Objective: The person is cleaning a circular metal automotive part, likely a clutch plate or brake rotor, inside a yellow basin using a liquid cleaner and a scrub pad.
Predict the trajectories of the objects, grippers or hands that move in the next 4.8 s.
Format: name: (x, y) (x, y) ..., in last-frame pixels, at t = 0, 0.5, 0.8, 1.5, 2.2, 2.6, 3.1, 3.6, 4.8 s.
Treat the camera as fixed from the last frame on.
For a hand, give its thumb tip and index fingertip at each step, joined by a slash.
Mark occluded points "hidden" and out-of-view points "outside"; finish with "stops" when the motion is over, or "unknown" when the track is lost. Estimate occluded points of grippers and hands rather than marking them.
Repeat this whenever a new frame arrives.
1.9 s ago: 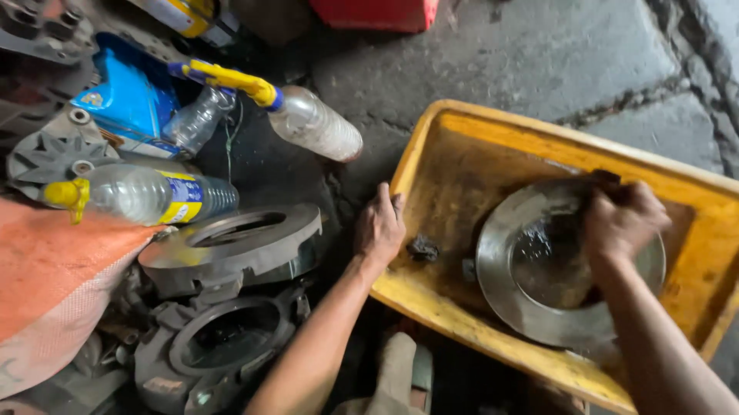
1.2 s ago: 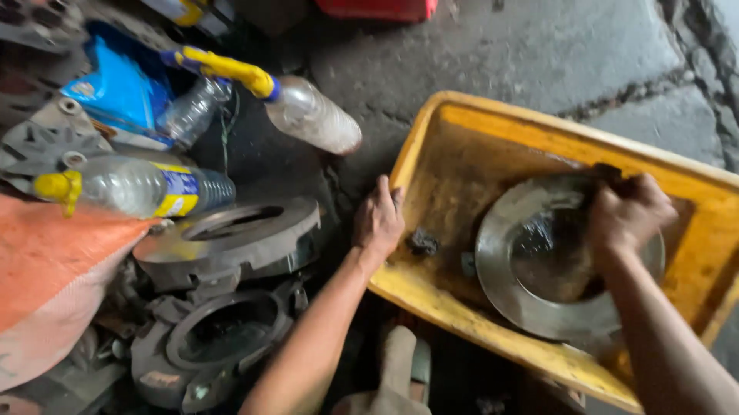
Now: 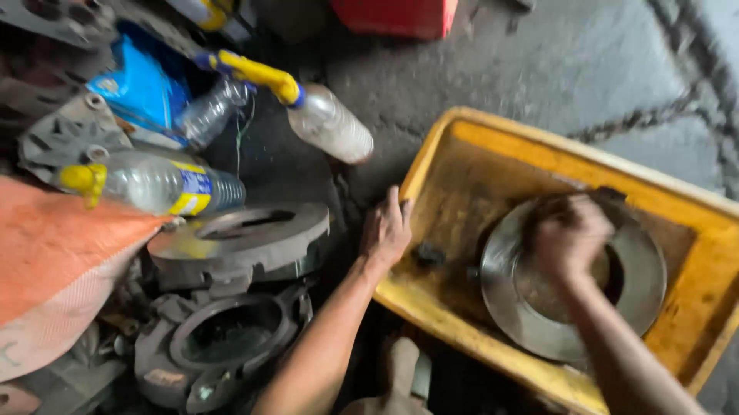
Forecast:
small flat dark abrasive pad: hidden hidden (600, 202) hidden hidden (586, 223) (608, 225) (599, 208) (576, 208)
right hand: (569, 205)/(569, 207) (607, 219)/(607, 218) (613, 222)/(618, 213) (626, 212)/(628, 203) (613, 231)/(614, 235) (597, 237)/(600, 220) (602, 233)/(604, 212) (605, 226)/(605, 204) (595, 218)/(587, 193)

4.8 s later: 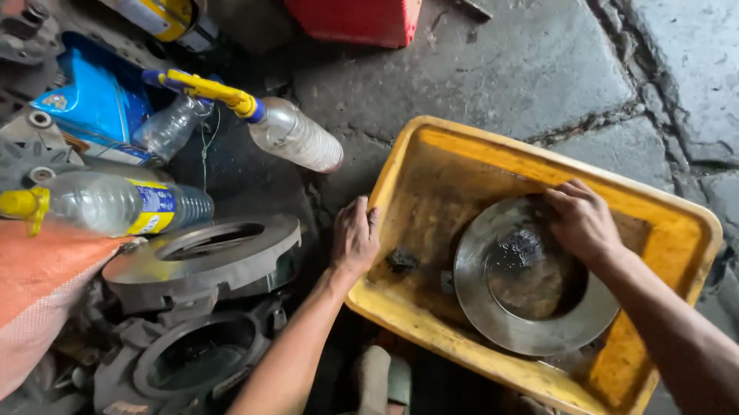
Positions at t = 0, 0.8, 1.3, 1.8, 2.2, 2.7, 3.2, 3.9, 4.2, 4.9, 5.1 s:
small flat dark abrasive pad: (543, 207) (553, 206) (530, 210) (537, 199) (493, 209) (446, 212) (403, 209) stops
dark steel wool scrubber: (402, 261) (402, 261) (402, 261) (402, 261) (402, 261) (402, 261) (390, 261) (611, 241) (555, 209) (518, 338) (578, 334)
left hand: (378, 204)/(370, 197) (381, 202)/(370, 199) (388, 207)/(367, 193) (384, 203)/(367, 193) (391, 203)/(372, 198) (397, 204)/(370, 191) (391, 203)/(369, 191) stops
right hand: (560, 217)/(552, 194) (562, 217)/(558, 197) (544, 226)/(536, 216) (548, 222)/(533, 207) (485, 216)/(481, 200) (447, 213)/(444, 200) (413, 259)/(411, 247) (599, 250)/(605, 231) (560, 219)/(563, 193) (543, 350)/(516, 331) (604, 342)/(576, 327)

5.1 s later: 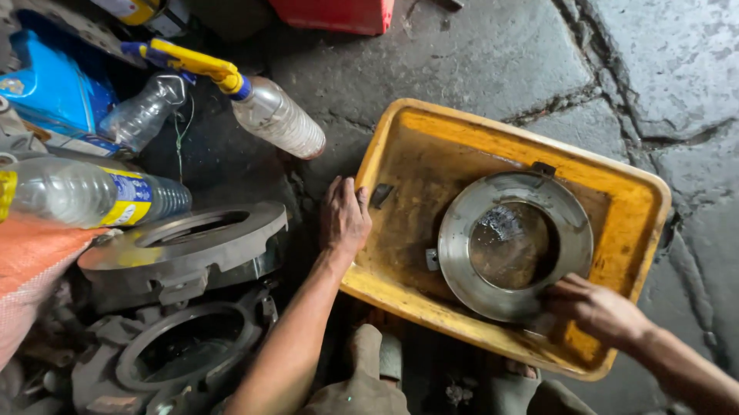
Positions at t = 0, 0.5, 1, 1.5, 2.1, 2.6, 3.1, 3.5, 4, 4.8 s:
dark steel wool scrubber: (547, 302) (548, 296) (499, 312) (451, 245) (448, 272) (458, 255) (501, 202) (503, 196) (553, 233) (553, 270)
right hand: (571, 310)/(546, 298) (545, 302)/(541, 296) (508, 317)/(499, 311) (466, 261)/(452, 248) (480, 276)/(455, 269) (479, 270)/(456, 254) (501, 230)/(498, 201) (520, 225)/(522, 190) (552, 241)/(559, 216) (547, 276)/(557, 267)

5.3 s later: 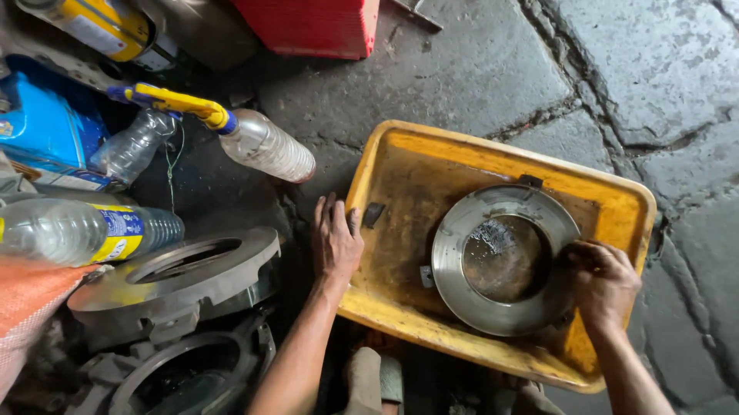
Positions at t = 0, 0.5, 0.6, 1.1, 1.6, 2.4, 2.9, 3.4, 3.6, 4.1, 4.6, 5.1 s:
clear spray bottle with yellow and blue nozzle: (264, 144) (264, 144) (264, 144) (264, 144) (264, 144) (264, 144) (264, 144) (259, 142) (260, 165) (342, 347) (396, 358) (384, 347)
dark steel wool scrubber: (568, 258) (563, 272) (562, 270) (562, 265) (566, 241) (529, 205) (463, 200) (430, 239) (436, 275) (439, 261) (552, 278) (555, 280)
left hand: (355, 208)/(341, 203) (353, 209)/(339, 200) (354, 209)/(340, 200) (354, 211)/(339, 203) (355, 210)/(340, 201) (358, 213)/(332, 191) (278, 168)/(170, 149) (221, 101)/(159, 100) (208, 103)/(162, 92) (370, 299)/(360, 257) (448, 329)/(421, 309) (455, 331)/(424, 309)
right hand: (575, 256)/(583, 241) (563, 277)/(564, 258) (566, 272)/(563, 258) (553, 280)/(564, 254) (570, 242)/(567, 232) (539, 220)/(535, 201) (475, 216)/(471, 192) (447, 255)/(440, 244) (451, 308)/(432, 293) (447, 280)/(434, 272) (568, 295)/(565, 277) (571, 297)/(572, 277)

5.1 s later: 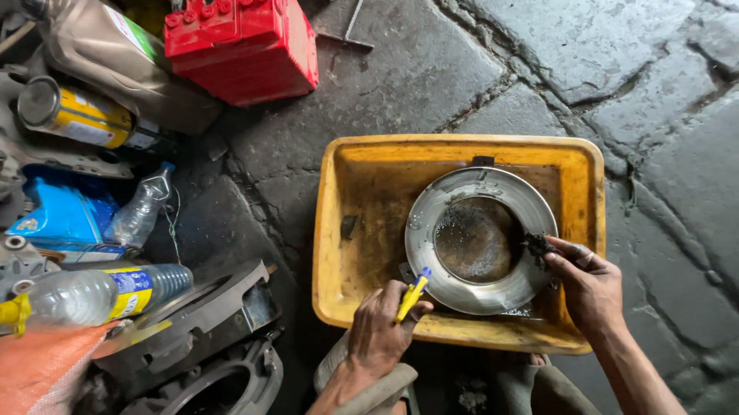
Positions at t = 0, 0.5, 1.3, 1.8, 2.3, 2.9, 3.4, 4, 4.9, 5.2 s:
clear spray bottle with yellow and blue nozzle: (372, 334) (370, 334) (374, 329) (373, 323) (371, 325) (374, 320) (375, 323) (373, 328) (340, 325) (332, 325)
dark steel wool scrubber: (535, 246) (543, 242) (519, 212) (482, 173) (440, 196) (428, 220) (449, 287) (496, 296) (415, 264) (414, 268)
left hand: (434, 308)/(410, 297) (430, 295)/(412, 275) (435, 289)/(411, 263) (433, 282)/(411, 261) (430, 279)/(408, 264) (428, 279)/(410, 267) (425, 282)/(406, 268) (426, 293)/(411, 279) (374, 283)/(362, 264) (367, 283)/(358, 263)
right hand: (552, 257)/(550, 239) (556, 255)/(556, 238) (528, 222)/(528, 205) (482, 183)/(480, 164) (456, 205)/(442, 185) (442, 231)/(425, 217) (464, 301)/(436, 292) (513, 321)/(485, 313) (428, 279)/(411, 256) (436, 274)/(413, 259)

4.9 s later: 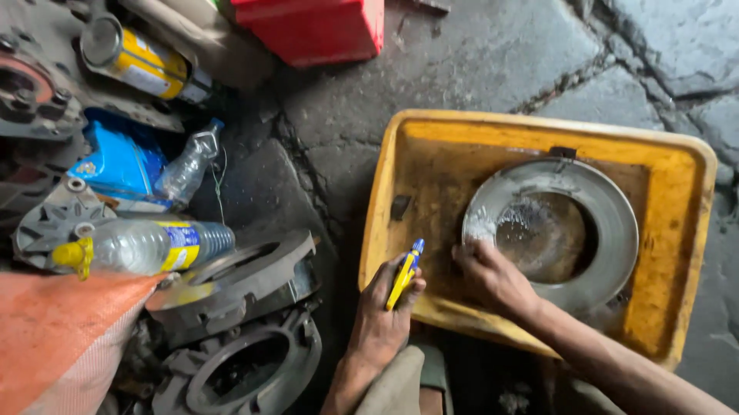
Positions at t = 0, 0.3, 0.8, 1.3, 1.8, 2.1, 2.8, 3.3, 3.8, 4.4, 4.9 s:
clear spray bottle with yellow and blue nozzle: (385, 318) (376, 316) (384, 313) (391, 316) (397, 313) (399, 315) (395, 318) (397, 318) (404, 318) (399, 316) (387, 315)
dark steel wool scrubber: (460, 256) (457, 260) (471, 261) (548, 176) (581, 163) (543, 161) (614, 269) (604, 303) (582, 308) (607, 271) (626, 224)
left hand: (422, 276)/(409, 252) (415, 275)/(405, 251) (424, 280)/(414, 253) (432, 282)/(420, 253) (440, 284)/(427, 249) (445, 285)/(431, 246) (441, 287)/(425, 248) (441, 290)/(426, 248) (451, 287)/(433, 249) (445, 286)/(429, 246) (428, 280)/(414, 245)
right hand: (471, 274)/(456, 247) (480, 270)/(458, 250) (492, 267)/(472, 251) (555, 189)/(545, 165) (583, 167)/(575, 155) (554, 162)/(546, 150) (636, 288)/(621, 270) (599, 312)/(607, 295) (572, 319)/(577, 297) (611, 302)/(598, 281) (622, 239)/(622, 213)

